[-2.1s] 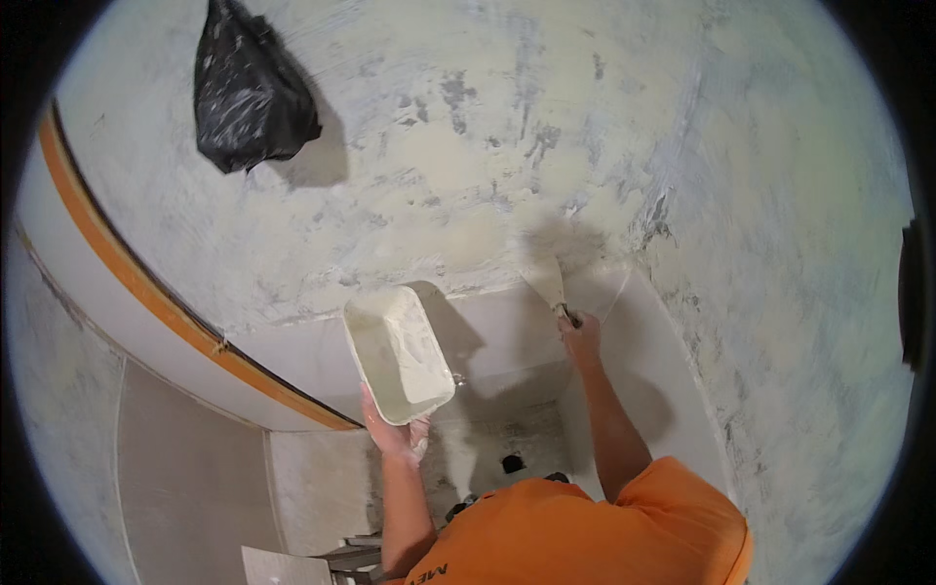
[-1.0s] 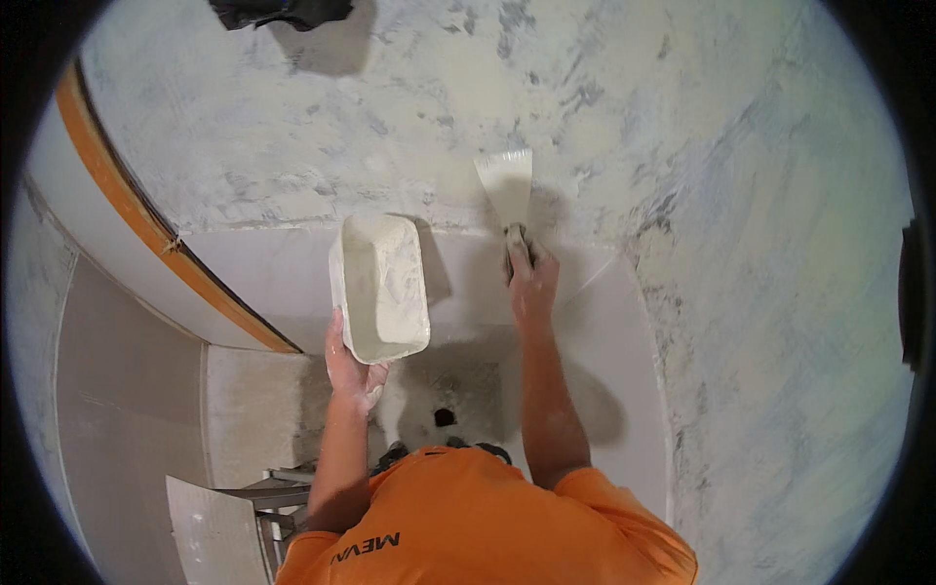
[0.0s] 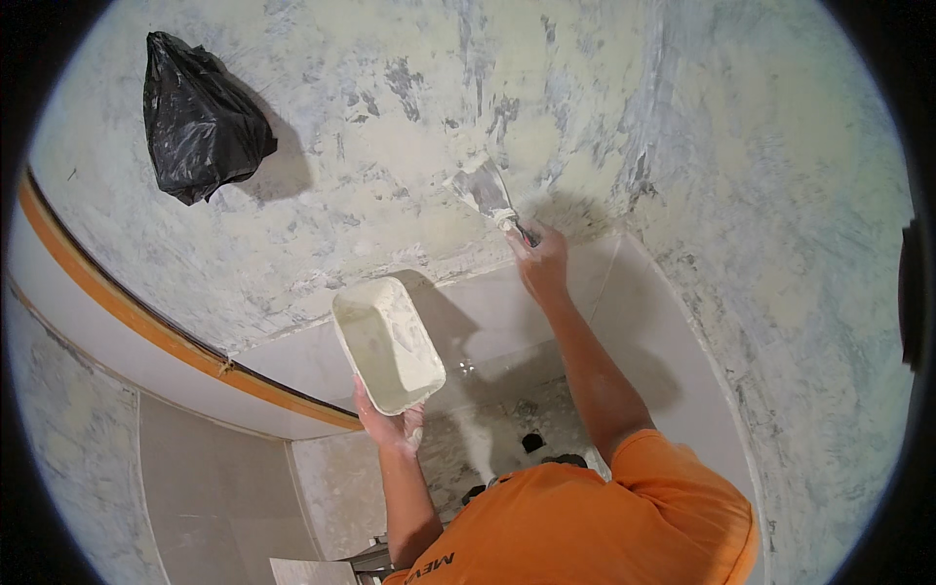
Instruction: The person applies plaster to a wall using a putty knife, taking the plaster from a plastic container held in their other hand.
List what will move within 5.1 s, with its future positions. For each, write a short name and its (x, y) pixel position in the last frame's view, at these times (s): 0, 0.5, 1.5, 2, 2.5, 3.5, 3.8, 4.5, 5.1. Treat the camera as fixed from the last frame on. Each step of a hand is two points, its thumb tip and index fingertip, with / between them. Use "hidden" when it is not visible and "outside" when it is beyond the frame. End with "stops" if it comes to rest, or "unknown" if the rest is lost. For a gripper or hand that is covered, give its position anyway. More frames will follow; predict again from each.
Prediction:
white rectangular plastic container: (389, 345) (411, 348) (391, 363) (418, 337) (404, 336) (337, 396) (324, 395) (289, 392) (357, 388)
putty knife with black and red handle: (496, 205) (549, 266) (531, 225) (535, 239) (528, 302) (401, 322) (376, 415) (403, 444) (413, 398)
left hand: (356, 378)/(380, 352) (375, 380)/(404, 358) (358, 396)/(384, 368) (377, 369)/(406, 341) (356, 368)/(387, 345) (305, 426)/(336, 399) (298, 422)/(327, 395) (270, 426)/(294, 391) (325, 412)/(360, 393)
right hand: (512, 237)/(514, 240) (557, 293)/(559, 306) (536, 252)/(535, 274) (541, 274)/(543, 284) (533, 328)/(540, 327) (418, 336)/(423, 360) (397, 428)/(404, 447) (427, 454)/(436, 470) (442, 419)/(439, 415)

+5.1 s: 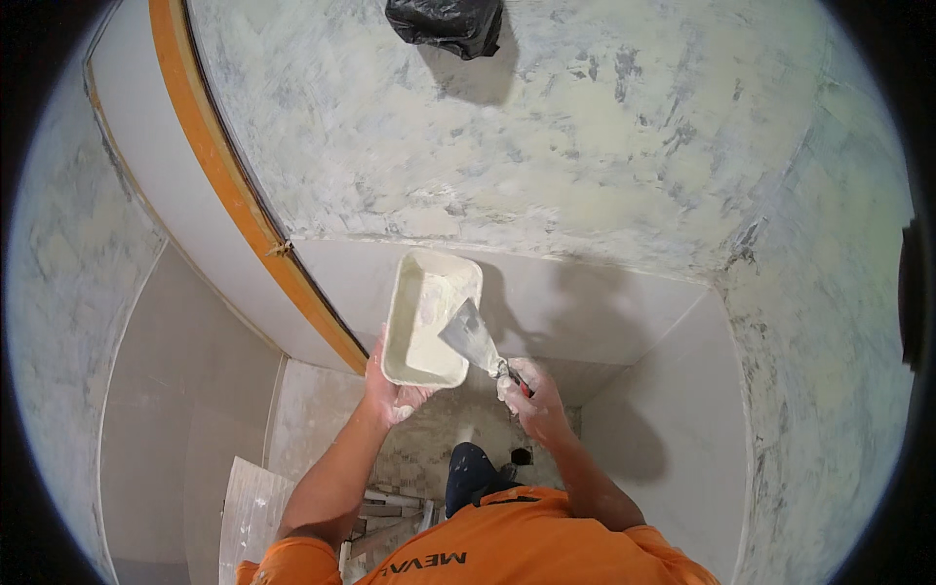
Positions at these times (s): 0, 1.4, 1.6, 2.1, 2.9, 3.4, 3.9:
white rectangular plastic container: (431, 317) (418, 332) (426, 339) (446, 351) (418, 319) (402, 295) (482, 192)
putty knife with black and red handle: (484, 350) (497, 355) (494, 347) (526, 324) (593, 155) (643, 132) (601, 70)
left hand: (385, 327)/(430, 323) (380, 341)/(416, 335) (394, 346)/(422, 341) (408, 346)/(441, 350) (366, 326)/(424, 318) (346, 316)/(415, 292) (408, 218)/(487, 192)
right hand: (505, 381)/(499, 377) (514, 390)/(506, 387) (510, 379)/(500, 381) (533, 355)/(521, 356) (610, 202)/(604, 182) (678, 185)/(671, 161) (651, 125)/(629, 87)

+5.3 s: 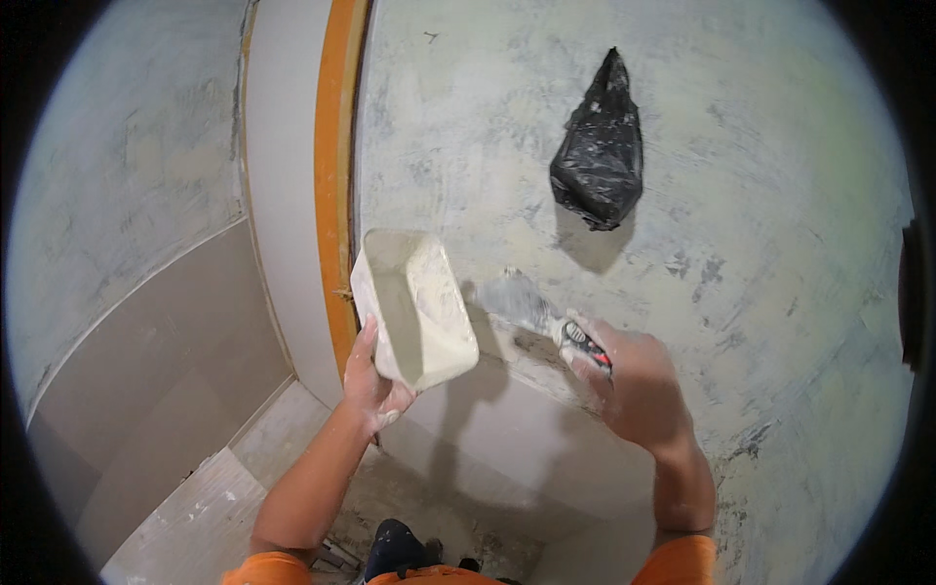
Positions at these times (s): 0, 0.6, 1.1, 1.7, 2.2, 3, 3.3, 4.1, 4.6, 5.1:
white rectangular plastic container: (414, 309) (374, 278) (373, 293) (330, 316) (307, 296) (289, 316) (247, 303) (204, 293) (199, 292) (227, 299)
putty knife with black and red handle: (541, 316) (448, 289) (441, 298) (387, 306) (369, 284) (344, 282) (317, 246) (295, 272) (300, 276) (255, 262)
left hand: (368, 315)/(414, 311) (344, 294)/(369, 286) (358, 310)/(370, 305) (317, 332)/(321, 325) (293, 319)/(296, 306) (281, 334)/(276, 324) (230, 325)/(242, 316) (187, 317)/(197, 304) (180, 317)/(197, 290) (197, 316)/(218, 305)
right hand: (580, 361)/(585, 319) (465, 308)/(449, 319) (466, 317)/(455, 316) (395, 313)/(388, 303) (394, 308)/(385, 296) (362, 299)/(356, 304) (331, 266)/(323, 260) (325, 281)/(311, 280) (335, 288)/(320, 279) (289, 271)/(277, 255)

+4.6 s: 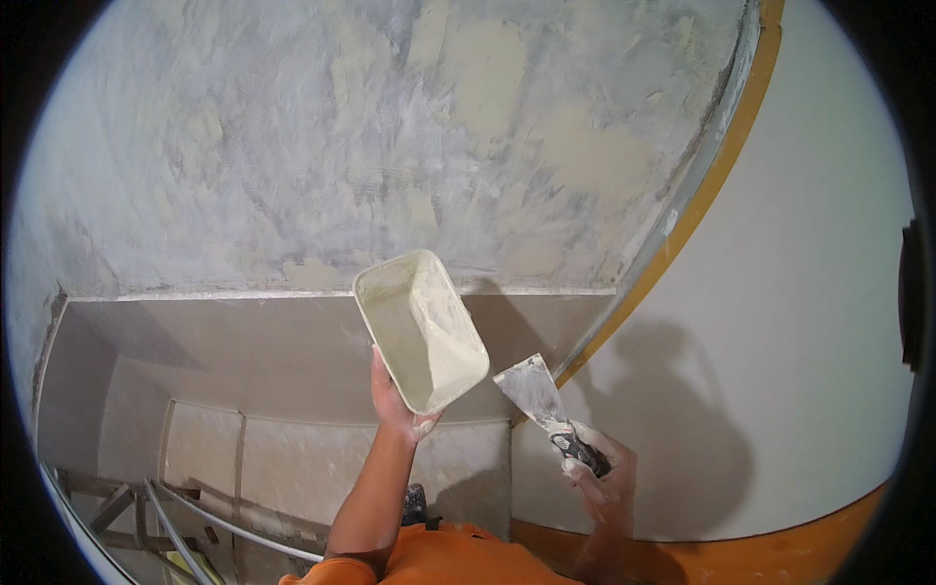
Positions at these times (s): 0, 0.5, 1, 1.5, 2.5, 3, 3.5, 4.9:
white rectangular plastic container: (421, 331) (452, 356) (439, 359) (435, 353) (431, 308) (353, 306) (339, 308) (341, 322)
putty knife with black and red handle: (548, 412) (501, 383) (480, 395) (492, 396) (537, 269) (488, 223) (472, 218) (453, 335)
left hand: (379, 348)/(420, 324) (402, 358)/(440, 350) (393, 360)/(428, 351) (390, 357)/(423, 345) (382, 306)/(422, 306) (312, 314)/(345, 303) (301, 315)/(331, 305) (303, 322)/(327, 313)
right hand: (573, 465)/(568, 432) (535, 428)/(535, 394) (513, 436)/(503, 409) (523, 434)/(519, 413) (549, 305)/(523, 300) (486, 259)/(502, 240) (467, 249)/(465, 257) (449, 357)/(445, 363)

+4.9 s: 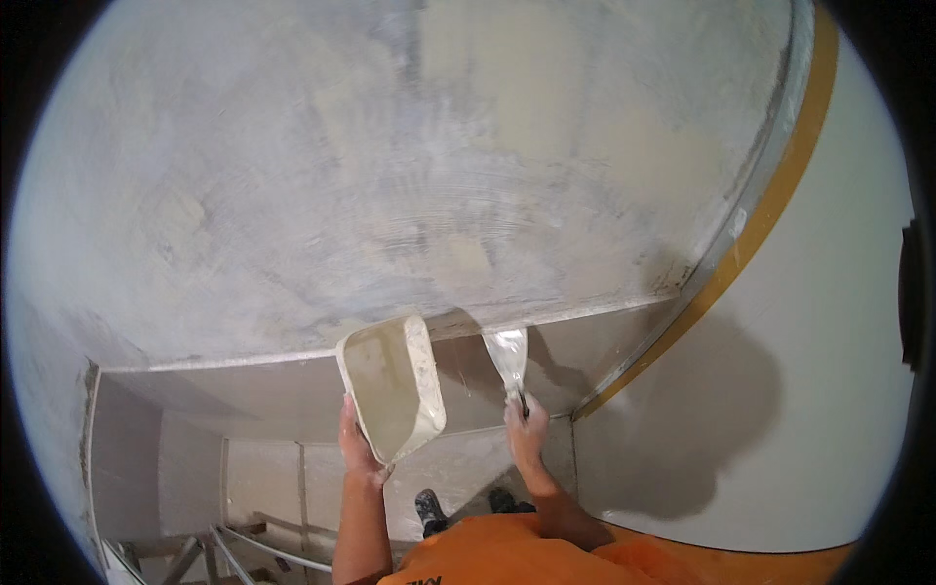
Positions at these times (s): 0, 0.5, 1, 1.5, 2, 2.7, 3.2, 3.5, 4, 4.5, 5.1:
white rectangular plastic container: (390, 386) (415, 386) (397, 368) (372, 382) (382, 373) (408, 389) (458, 371) (450, 349) (349, 329) (307, 339) (290, 357)
putty knife with black and red handle: (512, 370) (495, 401) (447, 417) (427, 413) (450, 410) (463, 401) (511, 358) (501, 370) (354, 221) (320, 82) (260, 183)
left hand: (349, 396)/(372, 377) (366, 392)/(401, 383) (351, 386)/(384, 370) (325, 393)/(355, 376) (334, 381)/(363, 366) (363, 395)/(394, 382) (401, 388)/(441, 367) (385, 382)/(438, 360) (301, 363)/(349, 334) (263, 361)/(300, 343) (254, 375)/(285, 353)
right hand: (510, 395)/(507, 400) (496, 435)/(512, 411) (460, 448)/(467, 421) (460, 447)/(457, 412) (483, 423)/(468, 414) (495, 429)/(488, 431) (555, 397)/(542, 379) (570, 392)/(559, 348) (423, 228)/(415, 173) (372, 17)/outside (291, 136)/(285, 121)

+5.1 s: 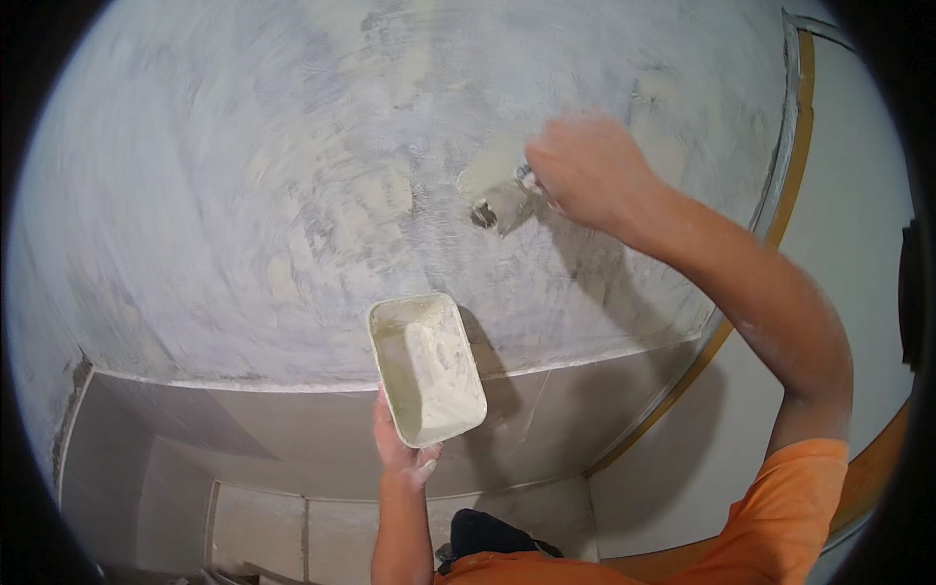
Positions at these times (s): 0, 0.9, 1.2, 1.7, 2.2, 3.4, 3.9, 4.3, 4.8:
white rectangular plastic container: (427, 369) (395, 394) (401, 400) (392, 396) (391, 399) (390, 409) (366, 429) (372, 435) (391, 425)
putty knife with black and red handle: (509, 196) (510, 246) (551, 341) (503, 247) (508, 258) (541, 369) (433, 428) (420, 451) (436, 420)
left hand: (381, 386)/(418, 366) (354, 407)/(384, 389) (360, 416)/(386, 397) (356, 414)/(381, 394) (353, 417)/(378, 397) (349, 424)/(374, 407) (328, 448)/(350, 426) (338, 453)/(358, 432) (351, 438)/(375, 423)
right hand: (558, 173)/(555, 162) (536, 284)/(539, 291) (563, 364)/(561, 377) (519, 292)/(517, 298) (522, 301)/(518, 318) (546, 398)/(548, 399) (466, 448)/(463, 431) (456, 474)/(446, 450) (468, 450)/(461, 435)

